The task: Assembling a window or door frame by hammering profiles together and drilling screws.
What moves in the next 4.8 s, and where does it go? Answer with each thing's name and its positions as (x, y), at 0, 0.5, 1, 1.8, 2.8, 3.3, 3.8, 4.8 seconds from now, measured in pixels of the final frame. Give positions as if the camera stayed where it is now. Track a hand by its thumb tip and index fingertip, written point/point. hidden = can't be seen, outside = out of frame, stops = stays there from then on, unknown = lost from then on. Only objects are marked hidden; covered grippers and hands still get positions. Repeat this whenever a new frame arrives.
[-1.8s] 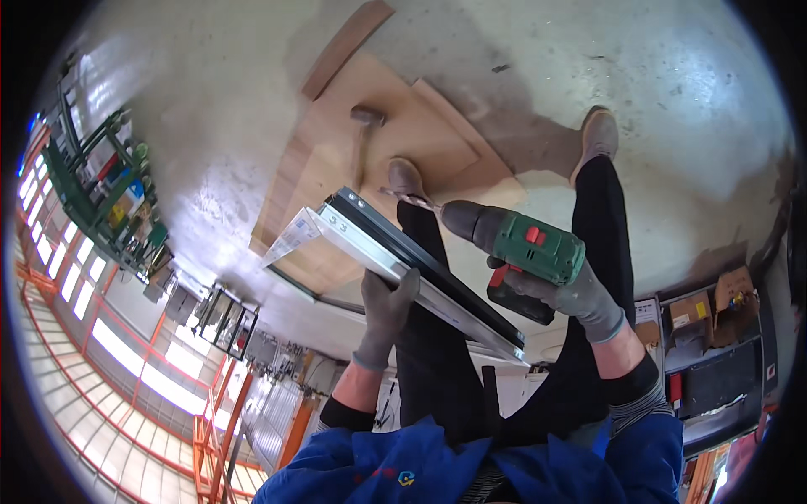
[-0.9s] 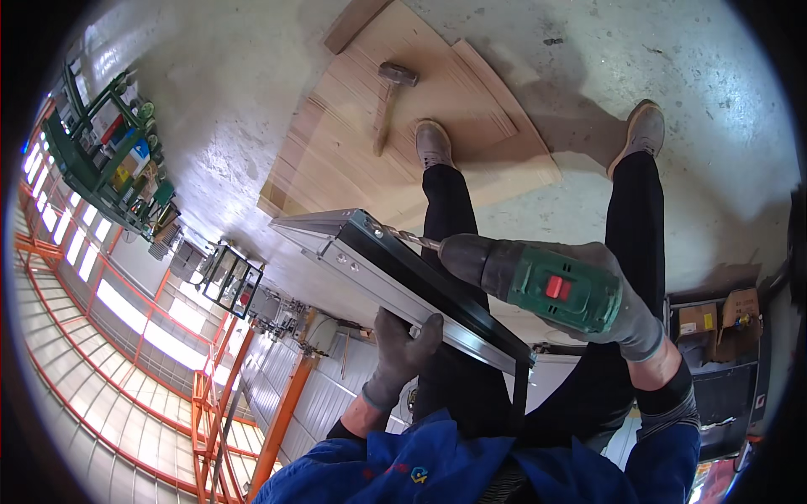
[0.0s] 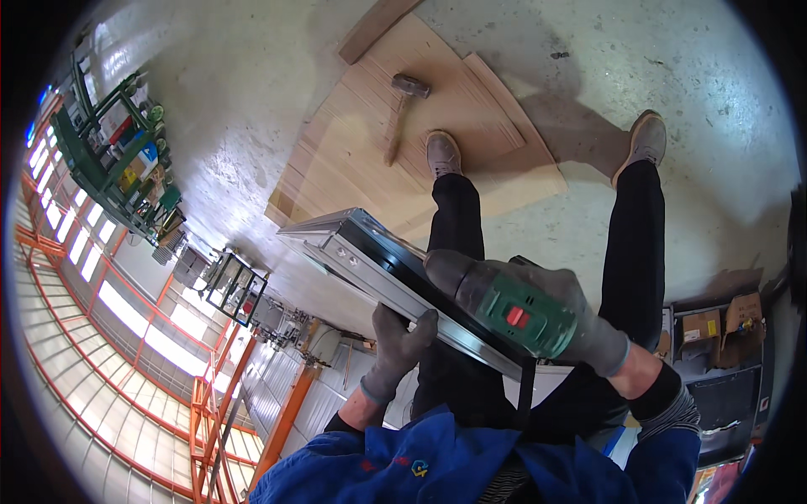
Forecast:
green cordless drill: (511, 306) (570, 295) (554, 300) (549, 293) (582, 301) (563, 304) (567, 316) (581, 204)
aluminium window frame: (398, 282) (414, 288) (419, 290) (424, 282) (421, 276) (413, 272) (391, 257) (430, 276)
left hand: (430, 314)/(424, 297) (435, 316)/(428, 302) (443, 316)/(436, 301) (445, 311)/(439, 296) (433, 303)/(424, 287) (439, 302)/(428, 280) (439, 305)/(428, 283) (444, 300)/(438, 292)
right hand: (500, 320)/(483, 278) (549, 322)/(535, 274) (536, 328)/(524, 284) (525, 318)/(513, 287) (540, 323)/(528, 266) (518, 330)/(512, 268) (523, 336)/(514, 261) (547, 255)/(531, 229)

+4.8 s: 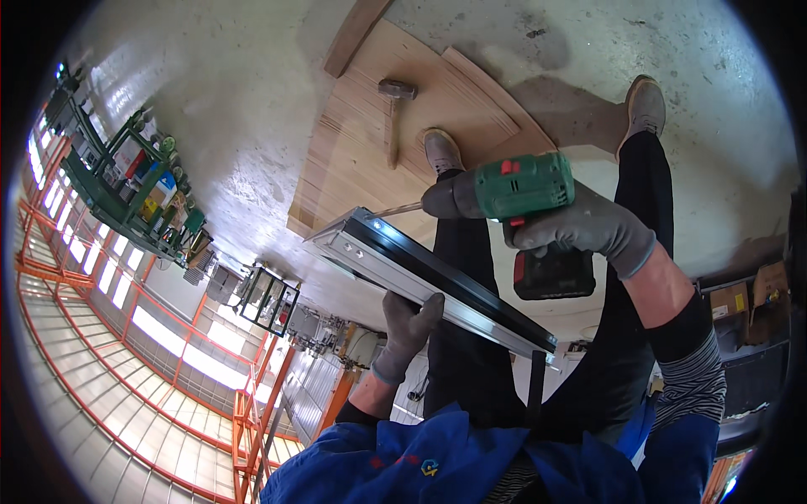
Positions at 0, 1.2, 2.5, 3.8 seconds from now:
green cordless drill: (517, 192) (650, 59) (705, 84) (689, 77)
aluminium window frame: (422, 275) (417, 198) (413, 154) (398, 169)
wooden-handled hammer: (393, 116) (393, 116) (393, 116) (410, 192)
left hand: (437, 297)/(432, 289) (477, 164)/(464, 160) (467, 87)/(457, 96) (488, 100)/(470, 93)
right hand: (521, 246)/(505, 220) (649, 76)/(646, 44) (688, 81)/(699, 76) (410, 186)/(397, 178)

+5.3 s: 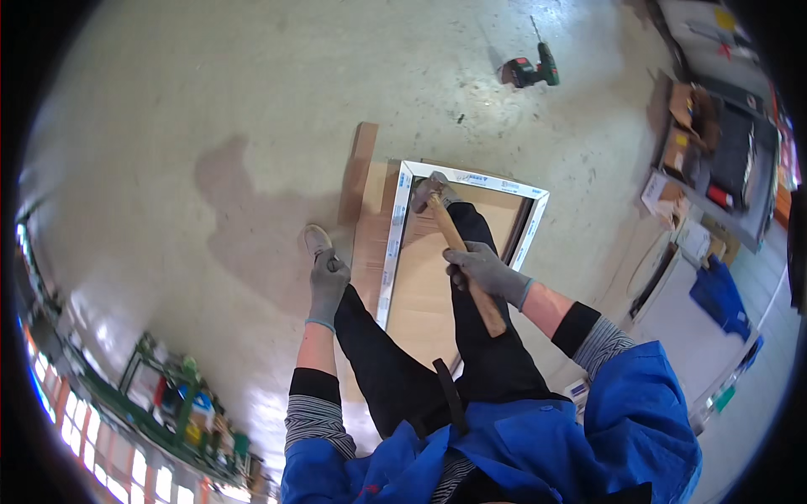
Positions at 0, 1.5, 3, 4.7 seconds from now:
wooden-handled hammer: (454, 242) (468, 299) (427, 219) (435, 223)
brown wooden block: (357, 176) (354, 204) (398, 213) (391, 208)
left hand: (347, 267)/(338, 250) (352, 221)/(345, 213) (407, 207)/(397, 212) (406, 201)/(388, 199)
right hand: (449, 255)/(451, 261) (451, 303)/(443, 305) (425, 212)/(415, 219) (432, 219)/(423, 223)

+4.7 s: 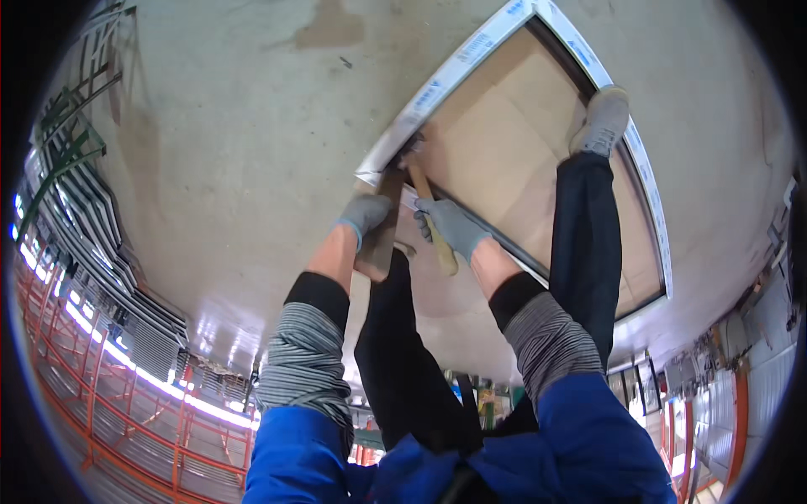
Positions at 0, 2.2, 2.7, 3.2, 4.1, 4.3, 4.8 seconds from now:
wooden-handled hammer: (426, 202) (709, 131) (506, 219) (444, 260) (399, 220) (375, 227) (443, 265)
brown wooden block: (381, 224) (380, 232) (407, 261) (333, 314) (421, 375) (403, 383) (435, 408)
left hand: (389, 200)/(381, 208) (379, 219)/(374, 224) (407, 252)/(403, 251) (330, 318)/(335, 319) (418, 380)/(428, 383) (401, 388)/(411, 390) (438, 414)/(446, 414)
right hand: (418, 202)/(415, 214) (713, 132)/(679, 107) (501, 254)/(497, 259) (452, 288)/(462, 289) (417, 237)/(423, 227) (400, 246)/(406, 238) (486, 295)/(492, 270)

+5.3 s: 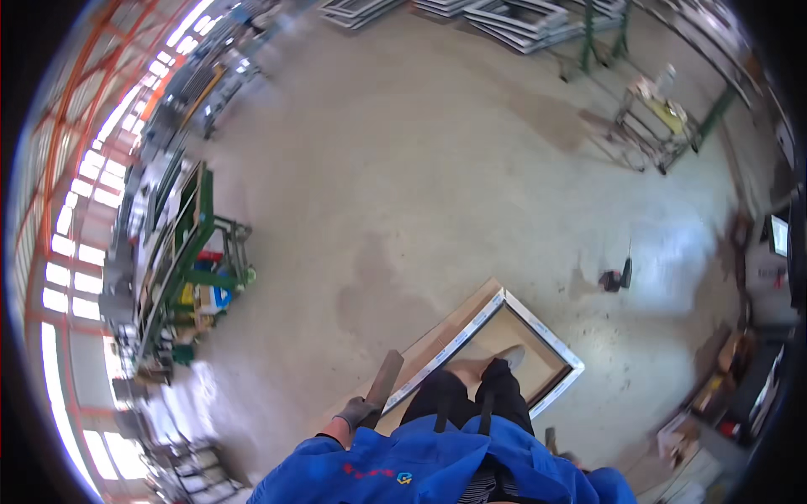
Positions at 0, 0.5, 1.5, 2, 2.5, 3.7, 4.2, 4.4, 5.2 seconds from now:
aluminium window frame: (479, 365) (479, 365) (479, 365) (479, 365) (479, 365) (365, 472) (363, 459) (362, 468) (445, 422)
wooden-handled hammer: (551, 440) (547, 403) (407, 408) (329, 495) outside outside outside outside outside
brown wooden block: (381, 388) (394, 467) outside outside outside outside outside outside outside
left hand: (379, 408)/(368, 407) (401, 483)/(399, 483) outside outside outside outside outside outside outside
right hand: (552, 461)/(555, 460) (554, 429)/(559, 424) (420, 411)/(422, 410) (333, 500)/(337, 493) outside (356, 478)/(361, 476) (363, 473)/(367, 471) (359, 483)/(364, 481) outside

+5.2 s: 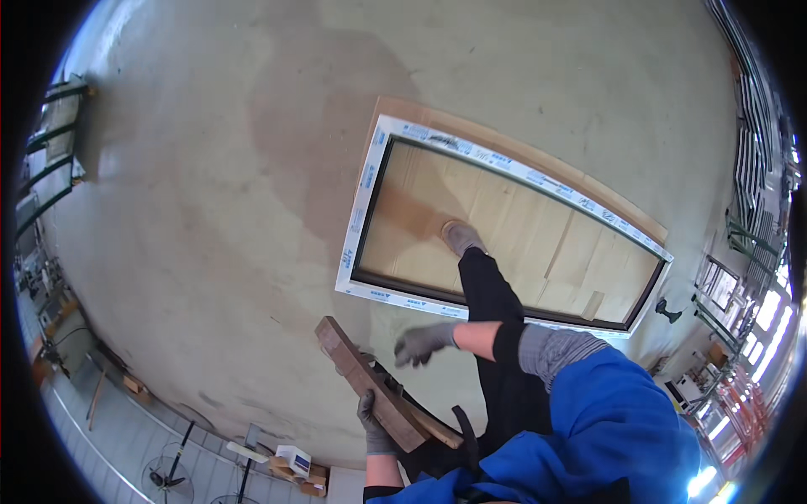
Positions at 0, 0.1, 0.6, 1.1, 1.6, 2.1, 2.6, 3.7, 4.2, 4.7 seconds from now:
wooden-handled hammer: (401, 398) (408, 393) (443, 389) (469, 303) (459, 224) (401, 287) (386, 284) (394, 271) (421, 228) (391, 296)
brown wooden block: (369, 386) (377, 384) (401, 391) (357, 377) (392, 336) (367, 314) (360, 313) (356, 318) (360, 315) (369, 324)
left hand: (366, 394)/(379, 376) (375, 392)/(390, 370) (404, 413)/(414, 391) (357, 374)/(368, 369) (388, 323)/(399, 331) (364, 296)/(373, 305) (364, 292)/(361, 303) (357, 298)/(355, 305) (355, 298)/(356, 304) (367, 303)/(365, 306)
right hand: (396, 366)/(398, 362) (422, 402)/(409, 389) (437, 404)/(437, 400) (468, 327)/(472, 321) (445, 224)/(449, 229) (394, 286)/(401, 294) (375, 283)/(382, 291) (384, 275)/(389, 283) (417, 233)/(421, 240) (422, 277)/(424, 285)

